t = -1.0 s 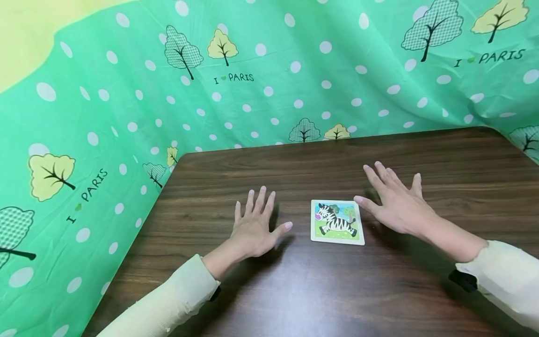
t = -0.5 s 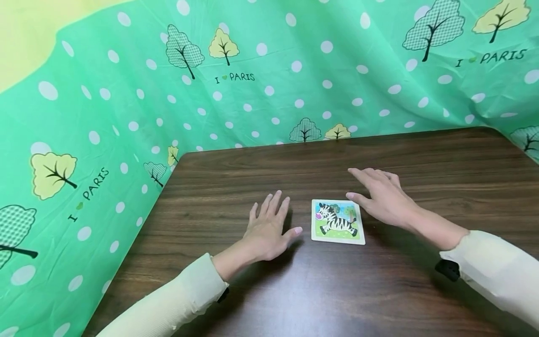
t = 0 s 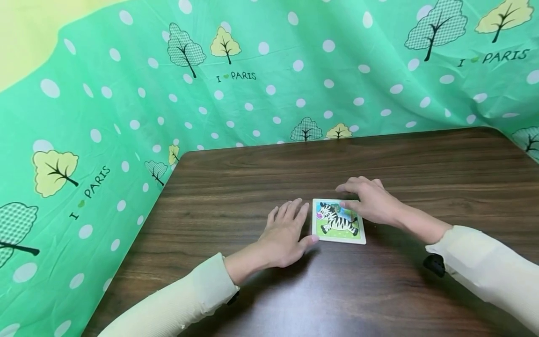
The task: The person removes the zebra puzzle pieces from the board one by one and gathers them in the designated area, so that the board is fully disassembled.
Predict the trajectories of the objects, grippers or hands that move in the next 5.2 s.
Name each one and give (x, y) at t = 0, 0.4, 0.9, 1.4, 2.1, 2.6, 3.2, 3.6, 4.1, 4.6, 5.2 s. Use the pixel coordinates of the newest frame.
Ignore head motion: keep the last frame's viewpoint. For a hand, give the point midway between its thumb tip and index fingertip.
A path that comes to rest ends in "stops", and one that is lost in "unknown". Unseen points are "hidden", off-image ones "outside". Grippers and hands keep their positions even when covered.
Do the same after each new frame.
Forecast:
left hand: (322, 220) (334, 228) (353, 238) (364, 236) unknown
right hand: (347, 199) (343, 202) (338, 203) (339, 201) (334, 206) stops

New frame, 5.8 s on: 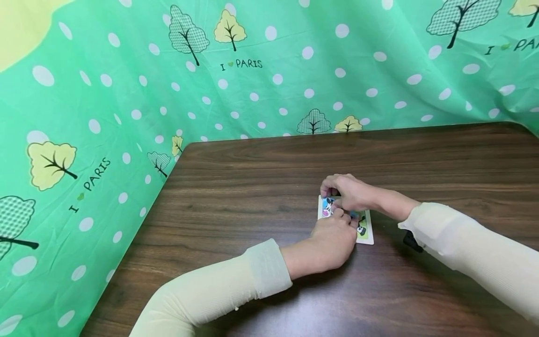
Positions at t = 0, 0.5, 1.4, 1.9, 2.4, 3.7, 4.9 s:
blue zebra-head corner puzzle piece: (328, 204) (329, 202) (329, 202) (328, 201) (329, 200) (376, 189) hidden
right hand: (338, 202) (338, 204) (336, 202) (336, 201) (334, 200) (382, 185) (362, 191)

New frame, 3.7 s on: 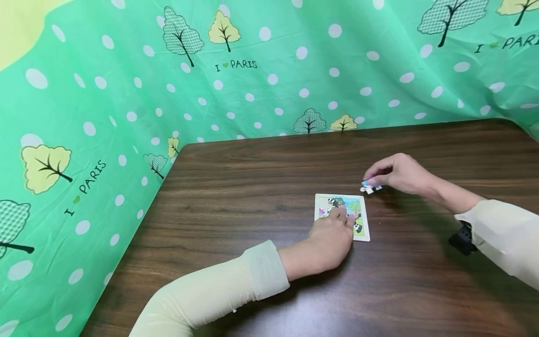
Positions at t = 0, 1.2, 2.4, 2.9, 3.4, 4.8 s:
blue zebra-head corner puzzle piece: (371, 186) hidden (399, 189) stops
blue tree-and-mane edge puzzle piece: (339, 201) (339, 201) (337, 200) (336, 193) (350, 191) (431, 193)
right hand: (376, 182) (357, 189) (342, 200) (341, 191) (354, 185) (432, 186)

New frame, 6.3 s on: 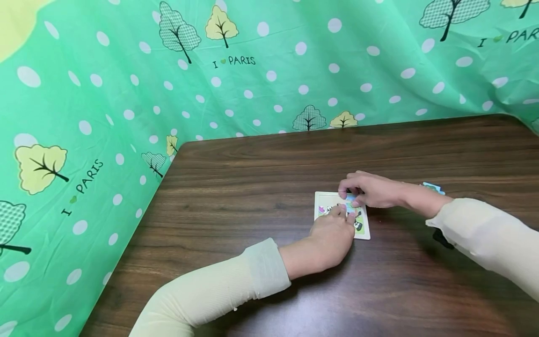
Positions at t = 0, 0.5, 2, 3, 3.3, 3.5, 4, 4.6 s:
green and blue corner puzzle piece: (351, 199) (351, 198) (410, 189) (471, 188) stops
left hand: (360, 225) (359, 224) (361, 225) (360, 224) (360, 225) (360, 225) (356, 239) (360, 245)
right hand: (357, 204) (359, 205) (418, 180) (487, 180) (487, 180) (474, 174) (418, 174) (345, 199)

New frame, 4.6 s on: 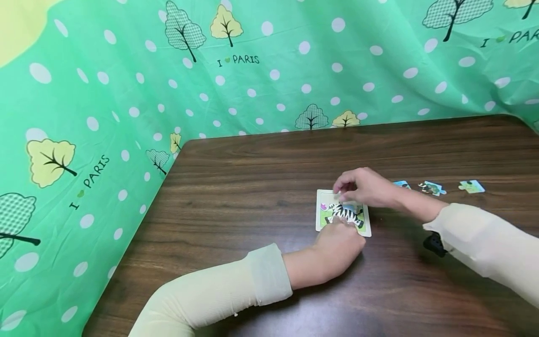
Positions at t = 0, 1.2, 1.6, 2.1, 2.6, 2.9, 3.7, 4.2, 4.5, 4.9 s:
pink zebra-nose puzzle piece: (326, 210) (326, 210) (326, 210) (326, 207) (326, 207) (327, 208) (327, 206) (358, 199) (404, 212) (406, 214)
left hand: (362, 242) (357, 238) (356, 231) (355, 232) (354, 232) (354, 232) (356, 233) (354, 233) stops
right hand: (348, 197) (336, 209) (339, 205) (338, 206) (339, 208) (336, 208) (336, 202) (365, 195) (412, 206) (413, 210)

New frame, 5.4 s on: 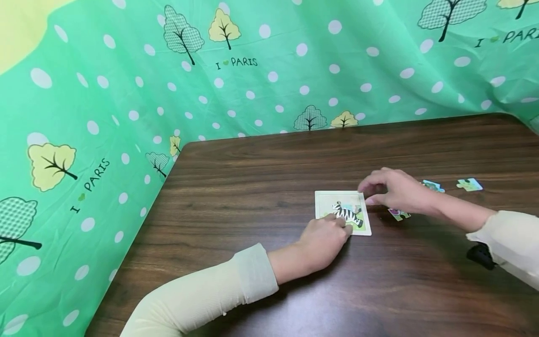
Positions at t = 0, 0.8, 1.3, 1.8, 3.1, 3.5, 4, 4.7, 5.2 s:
zebra-stripe center puzzle piece: (340, 210) (340, 208) (343, 206) (373, 199) (432, 219) stops
zebra-rump edge puzzle piece: (355, 211) (355, 211) (355, 211) (355, 211) (355, 211) (353, 210) (353, 209) (352, 209) (379, 202)
right hand: (372, 200) (351, 210) (350, 200) (384, 191) (394, 199) (361, 214) (361, 214) (361, 208) (389, 197)

